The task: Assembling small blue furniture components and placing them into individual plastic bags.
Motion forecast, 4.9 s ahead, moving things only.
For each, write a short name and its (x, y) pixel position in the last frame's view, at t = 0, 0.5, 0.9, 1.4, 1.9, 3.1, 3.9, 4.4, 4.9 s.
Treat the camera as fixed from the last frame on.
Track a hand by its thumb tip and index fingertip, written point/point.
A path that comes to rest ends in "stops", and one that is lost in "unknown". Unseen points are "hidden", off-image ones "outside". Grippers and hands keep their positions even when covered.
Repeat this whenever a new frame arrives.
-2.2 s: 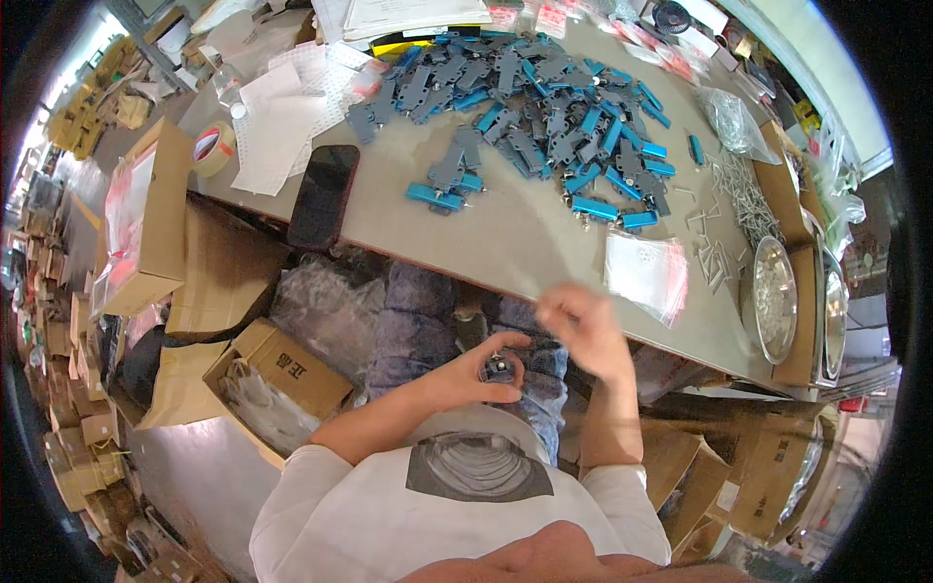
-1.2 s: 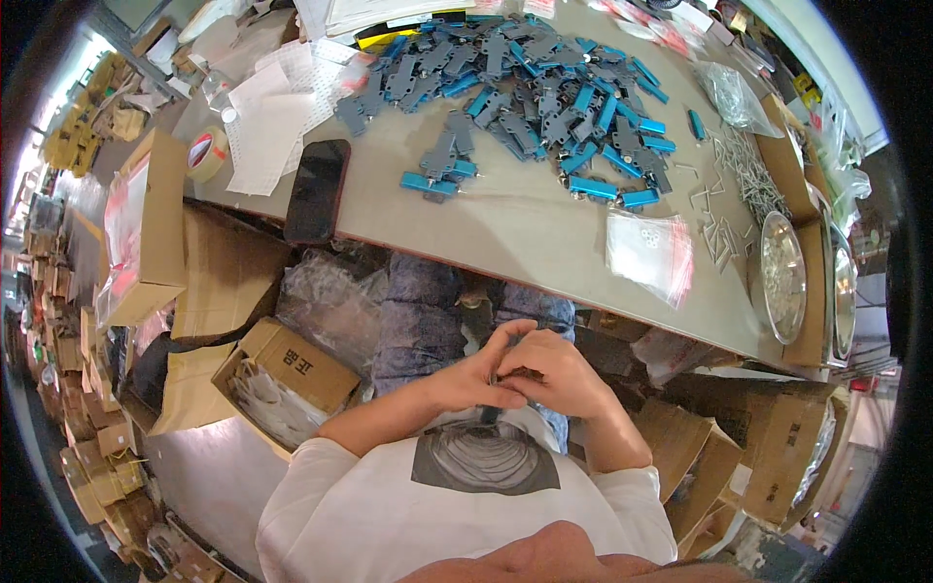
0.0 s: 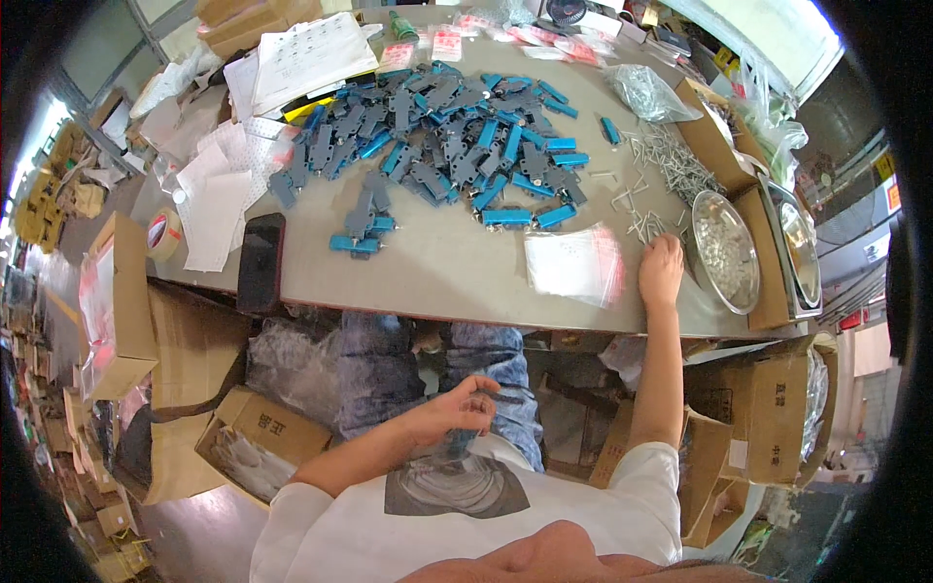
small clear zip bag with blue latches: (459, 437) (494, 418) (469, 431) (470, 395) (470, 401) hidden hidden hidden hidden
small clear zip bag: hidden hidden hidden hidden hidden (578, 328) (436, 370) (402, 372) (397, 370)
small metal hex key: (655, 238) (500, 426) hidden hidden hidden hidden hidden hidden hidden
left hand: (489, 422)/(499, 391) (509, 448)/(516, 398) (494, 402)/(504, 375) (471, 401)/(475, 376) (464, 400)/(464, 396) (573, 339)/(572, 333) (441, 370)/(437, 364) (426, 383)/(410, 345) (418, 385)/(403, 351)
right hand: (649, 249)/(653, 244) (515, 420)/(511, 415) (483, 411)/(480, 410) (486, 407)/(489, 401) (476, 406)/(482, 394) (662, 412)/(666, 419) (449, 396)/(442, 371) (412, 373)/(402, 354) (380, 213)/(370, 202)

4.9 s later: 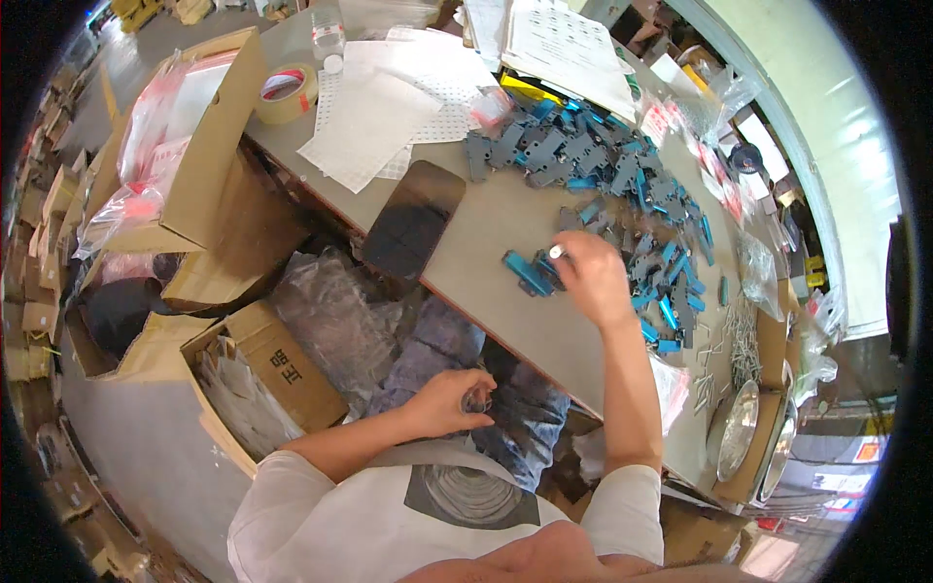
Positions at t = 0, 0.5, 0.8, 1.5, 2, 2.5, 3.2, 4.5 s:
small clear zip bag: (477, 399) (489, 401) (508, 390) (537, 431) (531, 455) (504, 478) (530, 487) (558, 467)
blue and gray push latch: (558, 254) (566, 221) (604, 285) (554, 431) (531, 454) (504, 480) (529, 489) (558, 468)
blue and gray push latch: (569, 222) (573, 214) (608, 276) (556, 423) (537, 457) (508, 481) (535, 488) (564, 467)
small metal hex key: hidden hidden hidden hidden hidden (697, 413) (562, 468) hidden
left hand: (490, 424)/(492, 385) (501, 427)/(505, 386) (521, 424)/(531, 375) (553, 456)/(568, 414) (541, 479)/(555, 449) (537, 481)/(543, 455) (554, 474)/(549, 464) (549, 450)/(551, 448)
right hand: (561, 259)/(559, 242) (555, 225)/(587, 214) (583, 280)/(598, 267) (564, 441)/(576, 414) (642, 425)/(642, 420) (695, 422)/(692, 429) (553, 469)/(550, 467) (571, 479)/(584, 478)

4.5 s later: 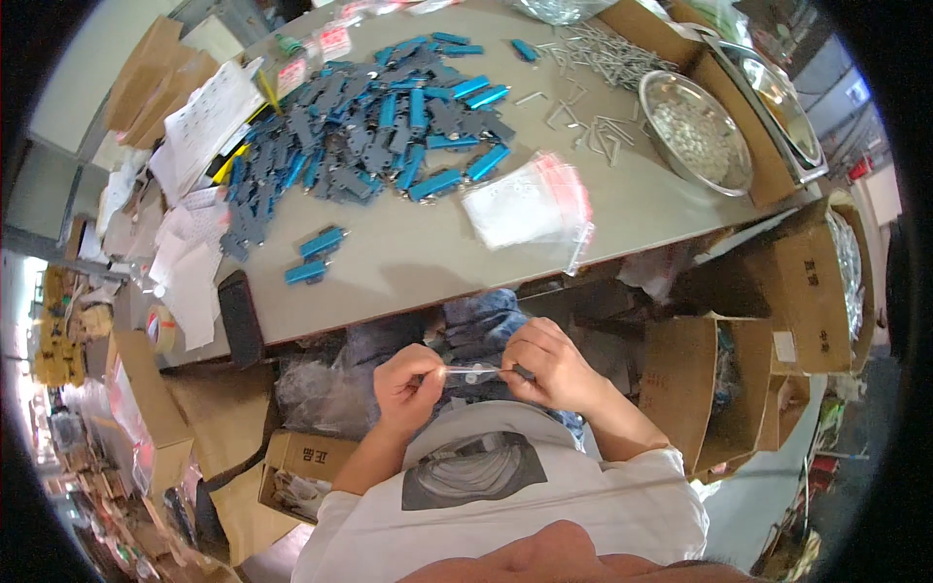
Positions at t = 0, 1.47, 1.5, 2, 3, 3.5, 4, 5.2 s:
large crumpled clear plastic bag: (321, 396) (321, 396) (321, 396) (331, 381) (324, 397) (354, 380) (353, 381) (293, 397)
left hand: (446, 370)/(441, 369) (386, 322)/(372, 319) (384, 323)/(371, 320) (282, 384)/(279, 374) (276, 388)/(253, 397) (353, 382)/(336, 382) (338, 365)/(325, 362) (314, 362)/(338, 348)
right hand: (512, 371)/(514, 363) (476, 327)/(477, 324) (476, 326)/(477, 323) (419, 306)/(426, 304) (410, 310)/(413, 310) (419, 316)/(422, 317) (415, 318)/(419, 319) (594, 176)/(595, 174)

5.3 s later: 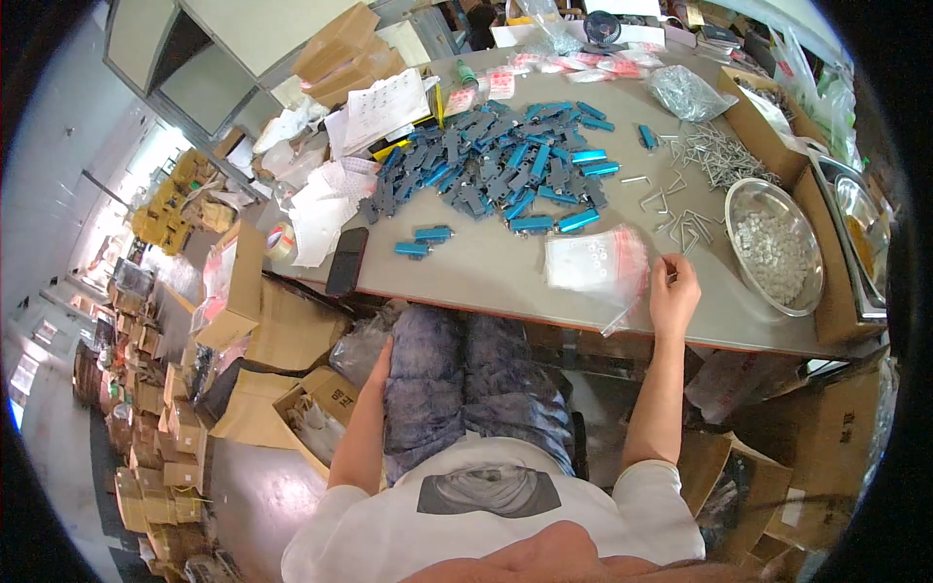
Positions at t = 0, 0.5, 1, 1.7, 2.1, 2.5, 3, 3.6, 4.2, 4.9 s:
small clear zip bag: (620, 305) (620, 305) (620, 305) (618, 308) (578, 316) (472, 298) (453, 305) (460, 304) (452, 315) (462, 311)
pair of blue and gray push latches: hidden hidden hidden hidden hidden hidden (459, 207) (459, 207) (459, 207) (487, 213)
left hand: (383, 332)/(409, 334) (334, 359)/(357, 356) (399, 369)/(407, 365) (467, 291)/(475, 270) (536, 352)/(550, 323) (466, 335)/(476, 314) (456, 315)/(446, 315) (464, 319)/(458, 306) (471, 328)/(462, 279) (478, 329)/(476, 281)
right hand: (660, 262)/(663, 261) (650, 266)/(654, 268) (656, 258)/(661, 266) (646, 277)/(661, 272) (588, 308)/(590, 319) (507, 301)/(501, 321) (487, 295)/(489, 311) (459, 332)/(455, 307) (453, 352)/(447, 331) (482, 207)/(492, 192)

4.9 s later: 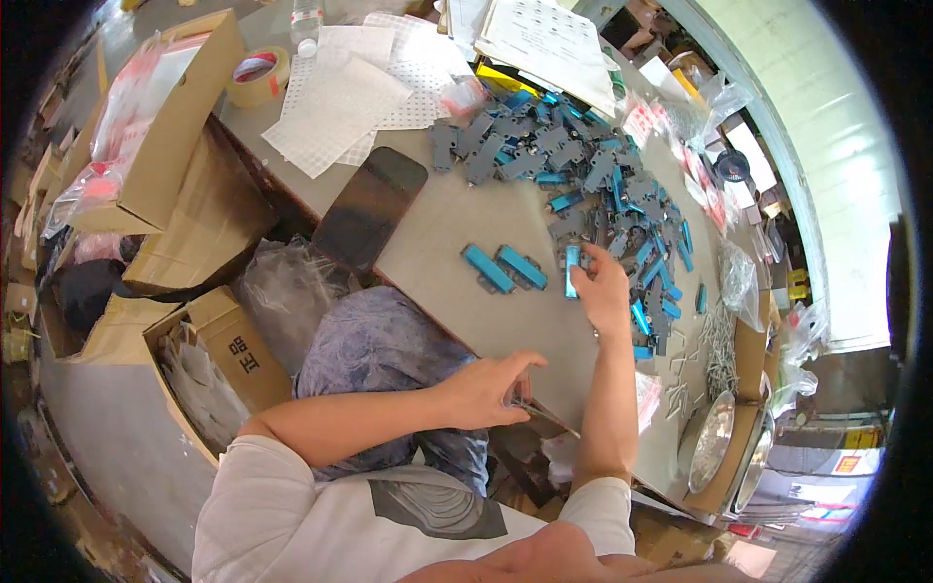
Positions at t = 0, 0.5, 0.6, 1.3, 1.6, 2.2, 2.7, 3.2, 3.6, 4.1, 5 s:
small clear zip bag: (516, 394) (514, 378) (520, 378) (512, 406) (481, 426) (461, 429) (491, 417) (522, 370) (516, 366) (516, 360) (562, 337)
pair of blue and gray push latches: (573, 271) (580, 288) (588, 314) (525, 411) (481, 430) (471, 435) (499, 429) (531, 379) (527, 378) (532, 369) (569, 349)
small metal hex key: hidden hidden hidden hidden hidden hidden (673, 412) (584, 358) hidden hidden hidden
left hand: (521, 419)/(541, 363) (529, 407)/(539, 352) (534, 409)/(542, 356) (527, 436)/(546, 382) (531, 422)/(543, 372) (525, 418)/(537, 382) (553, 425)/(571, 375) (587, 377)/(596, 344) (580, 364)/(587, 355) (588, 349)/(598, 311) (563, 366)/(592, 310)
right hand: (578, 266)/(589, 251) (572, 289)/(586, 264) (581, 308)/(591, 278) (539, 399)/(544, 376) (602, 347)/(606, 342) (553, 393)/(546, 388) (671, 420)/(676, 417) (612, 373)/(612, 365) (572, 349)/(573, 331) (578, 354)/(576, 342) (595, 360)/(601, 350)

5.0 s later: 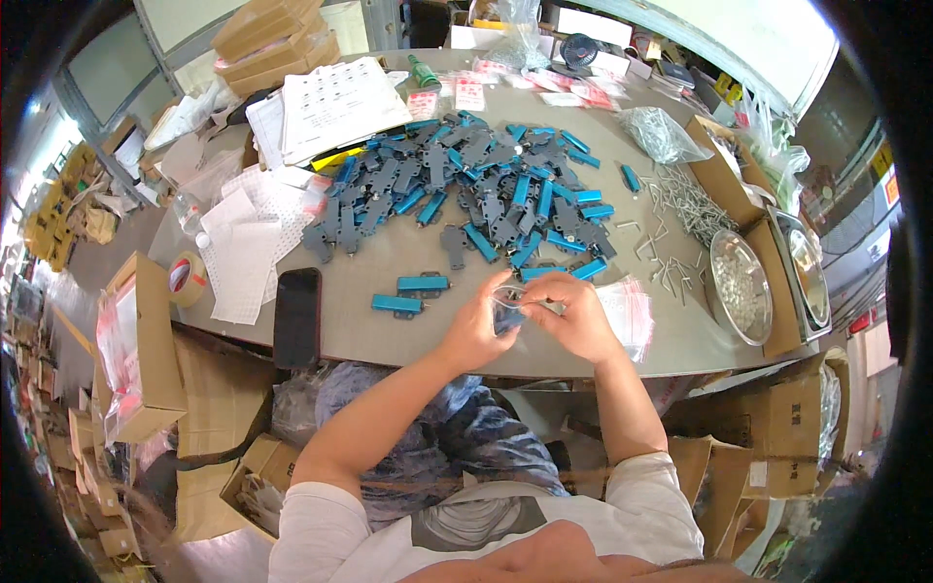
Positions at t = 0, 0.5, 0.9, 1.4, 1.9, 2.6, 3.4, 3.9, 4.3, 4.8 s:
small clear zip bag: (506, 310) (510, 320) (513, 328) (704, 414) hidden hidden hidden hidden hidden hidden
small clear zip bag: hidden hidden hidden hidden (597, 360) (526, 354) (496, 359) (506, 360) (513, 366) (523, 381)
pair of blue and gray push latches: (506, 318) (510, 327) (510, 333) (699, 419) hidden hidden hidden hidden hidden hidden
left hand: (522, 332)/(506, 274) (501, 302)/(502, 299) (492, 305)/(492, 303) (569, 375)/(575, 358) (568, 380)/(582, 364) (518, 363)/(518, 357) (507, 345)/(494, 344) (517, 363)/(510, 344) (524, 391)/(530, 339) (525, 412)/(539, 368)
right hand: (528, 311)/(526, 300) (527, 313)/(531, 298) (543, 336)/(550, 326) (721, 424)/(722, 429) (625, 361)/(628, 345) (546, 372)/(560, 333) (526, 359)/(530, 332) (520, 385)/(516, 361) (517, 405)/(500, 381) (456, 284)/(447, 274)

